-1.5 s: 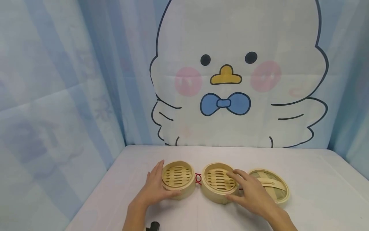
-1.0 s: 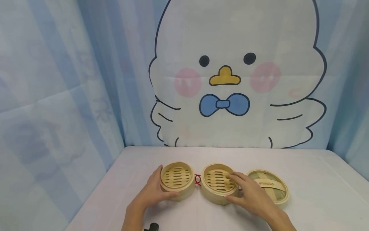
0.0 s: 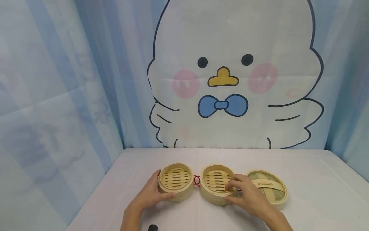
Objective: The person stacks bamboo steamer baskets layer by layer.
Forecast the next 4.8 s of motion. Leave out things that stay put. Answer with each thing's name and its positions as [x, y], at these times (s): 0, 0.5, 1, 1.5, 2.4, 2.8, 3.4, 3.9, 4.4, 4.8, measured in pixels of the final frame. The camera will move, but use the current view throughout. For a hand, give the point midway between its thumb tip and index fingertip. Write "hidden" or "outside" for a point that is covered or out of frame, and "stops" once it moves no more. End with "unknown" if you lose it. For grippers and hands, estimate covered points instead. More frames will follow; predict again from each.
bamboo steamer basket with red handles: [218, 184] [218, 184] [218, 182] [218, 178] [214, 170] [208, 166] [195, 163] [182, 164] [176, 169] [174, 170]
right hand: [225, 195] [224, 194] [224, 192] [224, 188] [220, 180] [214, 175] [201, 171] [188, 172] [181, 176] [179, 178]

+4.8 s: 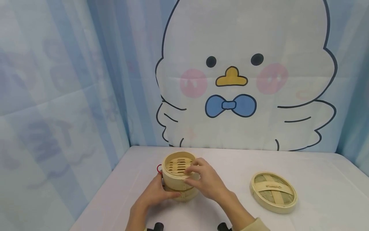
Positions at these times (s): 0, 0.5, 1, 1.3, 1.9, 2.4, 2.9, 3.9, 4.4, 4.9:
left hand: [177, 177] [176, 177] [175, 178] [175, 177] [168, 174] [169, 169] [173, 167] stops
right hand: [186, 178] [185, 179] [184, 179] [184, 179] [190, 173] [209, 172] [225, 170] [257, 174] [264, 173] [270, 175]

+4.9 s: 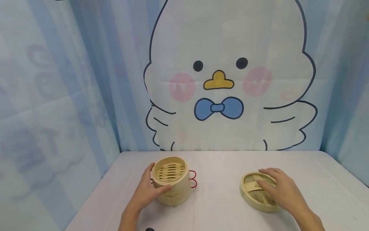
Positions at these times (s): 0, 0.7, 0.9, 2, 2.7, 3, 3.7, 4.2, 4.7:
woven bamboo steamer lid: [263, 191] [263, 191] [263, 191] [262, 191] [262, 190] [262, 190] [251, 180] [239, 173] [228, 165]
right hand: [258, 175] [258, 180] [258, 182] [258, 184] [258, 185] [258, 185] [247, 175] [238, 168] [228, 161]

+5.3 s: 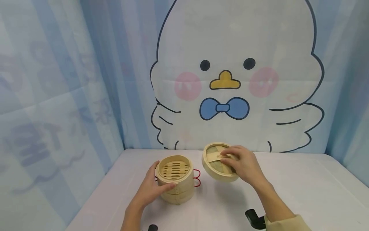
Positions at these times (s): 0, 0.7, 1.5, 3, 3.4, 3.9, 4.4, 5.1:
bamboo steamer basket with red handles: hidden [175, 173] [175, 174] [175, 177] [175, 180] stops
woven bamboo steamer lid: [222, 161] [214, 159] [203, 157] [182, 160] [177, 161] [173, 163] stops
right hand: [222, 157] [215, 154] [202, 153] [183, 155] [178, 156] [174, 158] [173, 158] [171, 159]

